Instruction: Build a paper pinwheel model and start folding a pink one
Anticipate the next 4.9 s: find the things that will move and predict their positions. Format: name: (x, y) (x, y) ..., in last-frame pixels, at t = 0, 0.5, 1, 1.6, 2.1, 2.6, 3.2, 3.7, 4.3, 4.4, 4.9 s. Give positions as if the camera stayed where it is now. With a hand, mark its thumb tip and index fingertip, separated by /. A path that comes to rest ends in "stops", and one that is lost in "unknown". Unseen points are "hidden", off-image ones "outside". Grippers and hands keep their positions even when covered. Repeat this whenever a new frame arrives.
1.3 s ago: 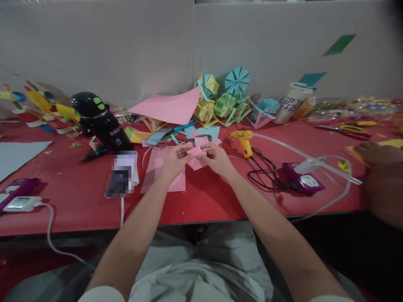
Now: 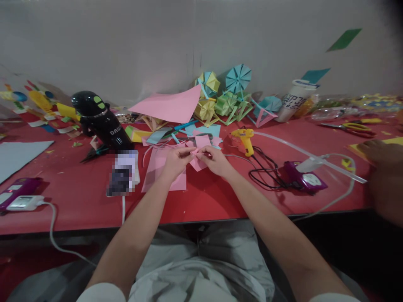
left hand: (196, 156)/(197, 148) (195, 154)/(196, 148) (196, 154)/(198, 149) (196, 152)/(195, 149) (199, 153)/(196, 148) (196, 152)/(193, 147) (192, 152)/(190, 147) (192, 154)/(190, 148) (200, 157)/(195, 158) (199, 157)/(194, 159) (198, 159)/(192, 160)
right hand: (196, 154)/(199, 157) (195, 156)/(196, 155) (196, 154)/(196, 156) (196, 153)/(196, 155) (198, 153)/(200, 155) (196, 153)/(202, 148) (201, 148)/(201, 149) (202, 148)/(201, 150) (200, 151)/(198, 153) stops

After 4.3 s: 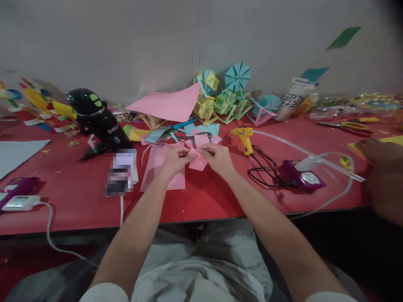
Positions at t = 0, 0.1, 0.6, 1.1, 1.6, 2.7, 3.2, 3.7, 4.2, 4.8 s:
right hand: (199, 150)/(197, 152) (199, 150)/(197, 152) (196, 152)/(197, 151) (197, 153)/(201, 159) (198, 152)/(200, 158) (197, 150)/(205, 159) (197, 152)/(201, 156) (197, 151)/(200, 156) stops

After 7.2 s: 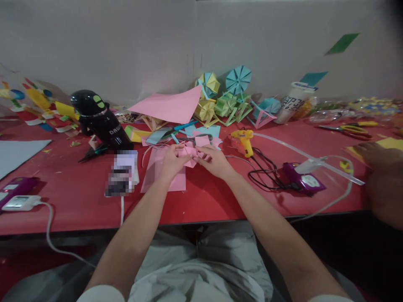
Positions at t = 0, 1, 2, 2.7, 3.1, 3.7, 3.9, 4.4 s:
left hand: (191, 155)/(184, 147) (193, 157)/(195, 153) (196, 154)/(195, 150) (197, 155)/(192, 156) (194, 158)/(192, 151) (195, 157)/(190, 150) (195, 156)/(186, 149) (196, 156)/(197, 149)
right hand: (194, 159)/(192, 149) (200, 155)/(198, 156) (197, 154)/(204, 157) (198, 154)/(207, 160) (198, 155)/(206, 161) (197, 156)/(205, 161) (197, 155)/(202, 157) (199, 153)/(202, 152)

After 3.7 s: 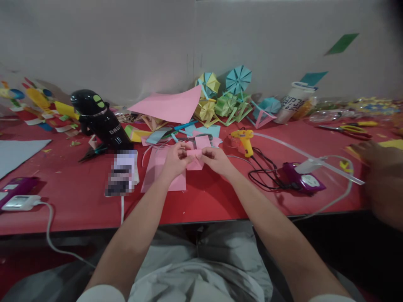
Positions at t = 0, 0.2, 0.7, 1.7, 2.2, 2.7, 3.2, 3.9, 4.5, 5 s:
left hand: (195, 157)/(190, 150) (195, 156)/(186, 149) (196, 155)/(197, 149) (193, 155)/(195, 155) (195, 154)/(195, 157) (192, 158)/(194, 160) (189, 153)/(190, 156) (202, 156)/(200, 155) (201, 158)/(198, 153) (194, 163)/(200, 146)
right hand: (197, 155)/(206, 161) (197, 155)/(202, 157) (200, 153)/(202, 151) (197, 154)/(197, 154) (196, 155)/(198, 159) (195, 158)/(196, 161) (196, 153)/(198, 152) (198, 149)/(203, 157) (198, 151)/(201, 156) (201, 159)/(203, 161)

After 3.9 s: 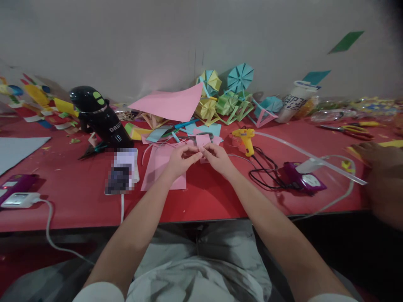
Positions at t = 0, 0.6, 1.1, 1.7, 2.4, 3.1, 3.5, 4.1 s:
small folded pink paper: (200, 154) (199, 155) (198, 156) (198, 154) (199, 162) (201, 171) (202, 159) (196, 152)
left hand: (203, 154)/(200, 153) (201, 157)/(199, 151) (194, 161)/(201, 144) (195, 149)/(197, 147) (199, 159)/(197, 157) (199, 166)/(198, 168) (201, 158)/(199, 153) (192, 150)/(194, 147)
right hand: (199, 148)/(204, 155) (199, 149)/(202, 155) (202, 157)/(204, 159) (203, 153)/(203, 154) (200, 157)/(197, 159) (198, 163)/(200, 166) (204, 148)/(203, 153) (200, 153)/(202, 154)

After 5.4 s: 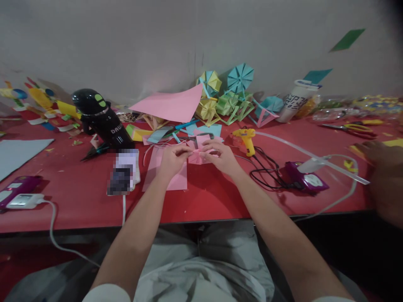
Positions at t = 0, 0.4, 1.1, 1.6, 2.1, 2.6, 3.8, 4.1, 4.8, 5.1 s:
small folded pink paper: (198, 156) (199, 155) (198, 155) (198, 149) (197, 150) (197, 150) (197, 151) (198, 152) (199, 163) (201, 165)
left hand: (193, 152)/(194, 152) (193, 151)/(192, 150) (193, 153)/(192, 145) (194, 153)/(193, 139) (193, 152)/(190, 145) (192, 153)/(192, 144) (192, 153)/(195, 145) (196, 152)/(198, 147) (198, 157)/(194, 159) (196, 159)/(197, 162)

